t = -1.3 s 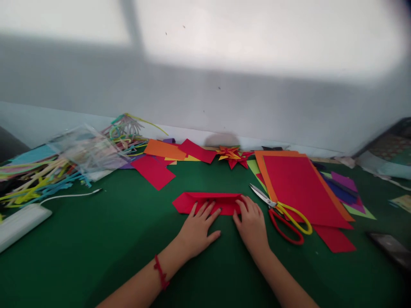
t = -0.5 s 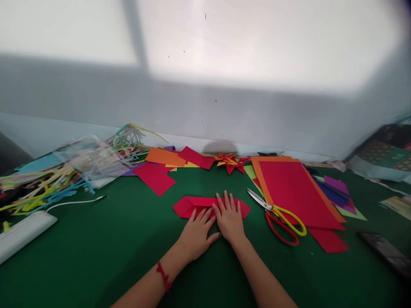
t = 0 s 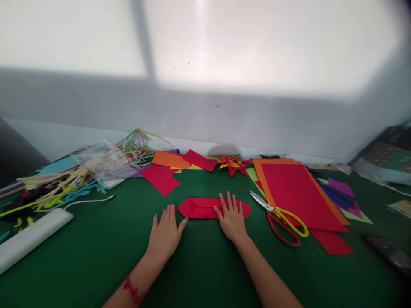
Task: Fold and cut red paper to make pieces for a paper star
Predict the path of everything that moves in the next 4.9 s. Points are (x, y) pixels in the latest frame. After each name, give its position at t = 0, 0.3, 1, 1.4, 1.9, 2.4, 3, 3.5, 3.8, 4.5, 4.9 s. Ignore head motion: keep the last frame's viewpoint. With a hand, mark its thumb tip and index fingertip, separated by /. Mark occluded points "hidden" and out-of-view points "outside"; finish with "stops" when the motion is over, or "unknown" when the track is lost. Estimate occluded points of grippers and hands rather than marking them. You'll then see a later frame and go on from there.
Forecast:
folded red paper strip: (214, 209) (213, 209) (214, 215) (212, 212) (219, 219) (222, 221) (225, 224) (227, 225) (228, 229) (224, 239) (225, 247)
left hand: (188, 219)/(177, 202) (214, 216)/(212, 203) (206, 214)/(206, 201) (208, 214)/(206, 217) (215, 223)/(224, 219) (219, 222)/(227, 220) (221, 228)/(230, 230) (226, 227)/(235, 236) (228, 231)/(234, 235) (226, 226)/(234, 240) (228, 234)/(232, 251)
right hand: (215, 209)/(221, 194) (220, 209)/(221, 194) (219, 222)/(217, 205) (234, 205)/(247, 192) (228, 210)/(228, 221) (230, 209)/(229, 211) (237, 205)/(237, 210) (235, 208)/(237, 210) (235, 205)/(226, 207) (235, 204)/(224, 211) (264, 196)/(251, 196)

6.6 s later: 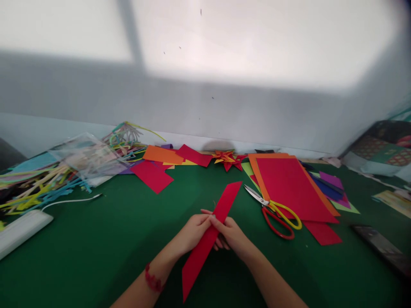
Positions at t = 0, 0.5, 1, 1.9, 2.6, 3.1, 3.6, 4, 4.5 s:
folded red paper strip: (212, 233) (213, 238) (216, 238) (216, 237) (229, 225) (244, 210) (216, 238) (218, 238) (221, 234)
left hand: (217, 215)/(225, 231) (217, 220)/(221, 234) (219, 224)/(222, 239) (226, 229)/(225, 238) (227, 246)/(231, 260) (220, 249)/(226, 259) (224, 225)/(228, 229) (222, 230)/(230, 246) (222, 236)/(228, 237)
right hand: (212, 216)/(202, 214) (233, 200)/(218, 202) (249, 194)/(233, 191) (219, 208)/(208, 212) (236, 198)/(224, 203) (260, 190)/(248, 191) (221, 206)/(210, 213) (227, 204)/(215, 211) (227, 203)/(215, 209)

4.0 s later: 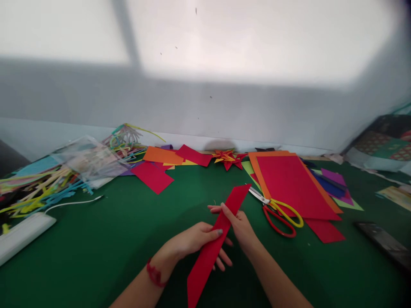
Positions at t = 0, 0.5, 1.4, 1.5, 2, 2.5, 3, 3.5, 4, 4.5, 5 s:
folded red paper strip: (218, 237) (221, 233) (226, 214) (225, 217) (221, 237) (219, 231) (215, 236) (217, 233) (232, 222) (245, 217) (225, 235)
left hand: (222, 229)/(230, 245) (222, 235)/(228, 236) (220, 238)/(221, 253) (219, 236)/(224, 252) (221, 234)/(226, 256) (219, 226)/(227, 245) (217, 220)/(225, 237) (225, 238)/(230, 253) (225, 259)/(232, 282) (216, 231)/(222, 238) (226, 236)/(231, 251)
right hand: (226, 203)/(214, 210) (226, 202)/(215, 209) (228, 200)/(218, 201) (225, 202)/(215, 205) (246, 192)/(235, 193) (251, 192)/(232, 191) (219, 207)/(205, 213) (216, 213)/(202, 223) (236, 196)/(223, 202) (253, 189)/(242, 194) (243, 194)/(231, 197)

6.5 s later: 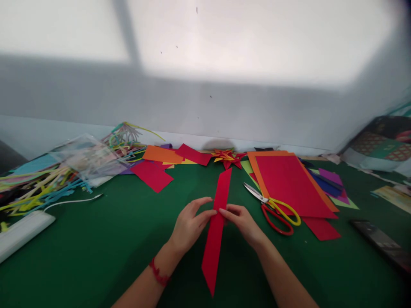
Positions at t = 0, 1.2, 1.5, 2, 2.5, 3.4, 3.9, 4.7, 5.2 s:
folded red paper strip: (217, 224) (218, 225) (215, 223) (219, 223) (218, 225) (212, 215) (212, 198) (223, 204) (220, 211)
left hand: (209, 215)/(217, 212) (213, 209)/(213, 208) (212, 210)/(210, 211) (214, 213)/(216, 212) (214, 214)/(217, 210) (208, 208)/(212, 203) (216, 216)/(218, 214) (221, 219)/(221, 222) (217, 215)/(217, 225)
right hand: (223, 209)/(220, 214) (219, 209)/(215, 206) (218, 212)/(213, 205) (221, 212)/(215, 205) (220, 214)/(212, 207) (226, 208)/(221, 193) (220, 210)/(219, 212) (226, 201)/(221, 195) (223, 203)/(215, 201)

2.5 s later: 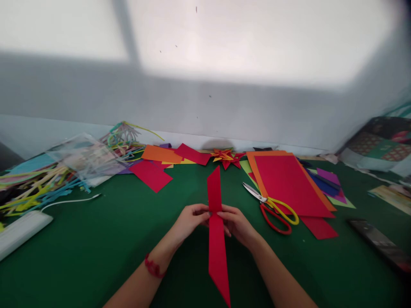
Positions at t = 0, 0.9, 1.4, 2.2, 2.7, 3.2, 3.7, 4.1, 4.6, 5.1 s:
folded red paper strip: (216, 224) (211, 214) (211, 198) (222, 203) (218, 211) (216, 224) (214, 227) stops
left hand: (213, 213)/(216, 210) (207, 207)/(211, 203) (215, 216)/(217, 213) (220, 218)/(220, 221) (216, 214)/(216, 224) (216, 212)/(220, 216) (214, 210)/(219, 215) (215, 211)/(221, 214) (216, 212)/(221, 216) (216, 212)/(222, 217)
right hand: (219, 214)/(211, 207) (225, 208)/(220, 192) (219, 209)/(218, 211) (225, 201)/(220, 195) (222, 203)/(214, 200) (224, 202)/(215, 198) (224, 203)/(216, 197) (224, 202)/(217, 198) (228, 200)/(219, 199) (229, 200)/(219, 200)

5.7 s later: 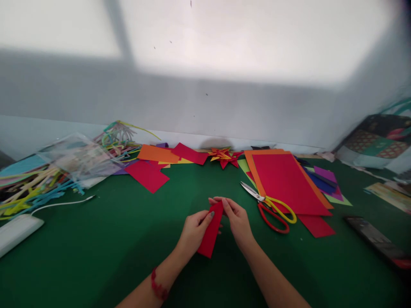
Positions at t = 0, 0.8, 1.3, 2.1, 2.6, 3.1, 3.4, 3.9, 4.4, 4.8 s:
folded red paper strip: (211, 231) (210, 233) (209, 230) (204, 223) (202, 218) (195, 212) (194, 210) (209, 240) (209, 239) (211, 222)
left hand: (214, 212)/(218, 217) (211, 212)/(215, 222) (209, 211)/(212, 220) (201, 204)/(207, 211) (195, 200)/(203, 205) (188, 198)/(196, 203) (188, 196)/(196, 202) (213, 213)/(217, 224) (211, 211)/(220, 224) (211, 219)/(214, 226)
right hand: (226, 200)/(216, 199) (225, 202)/(214, 198) (219, 205)/(209, 204) (206, 216)/(204, 231) (201, 220)/(196, 227) (196, 220)/(196, 228) (199, 219)/(199, 230) (216, 209)/(220, 224) (218, 211)/(223, 231) (221, 205)/(225, 221)

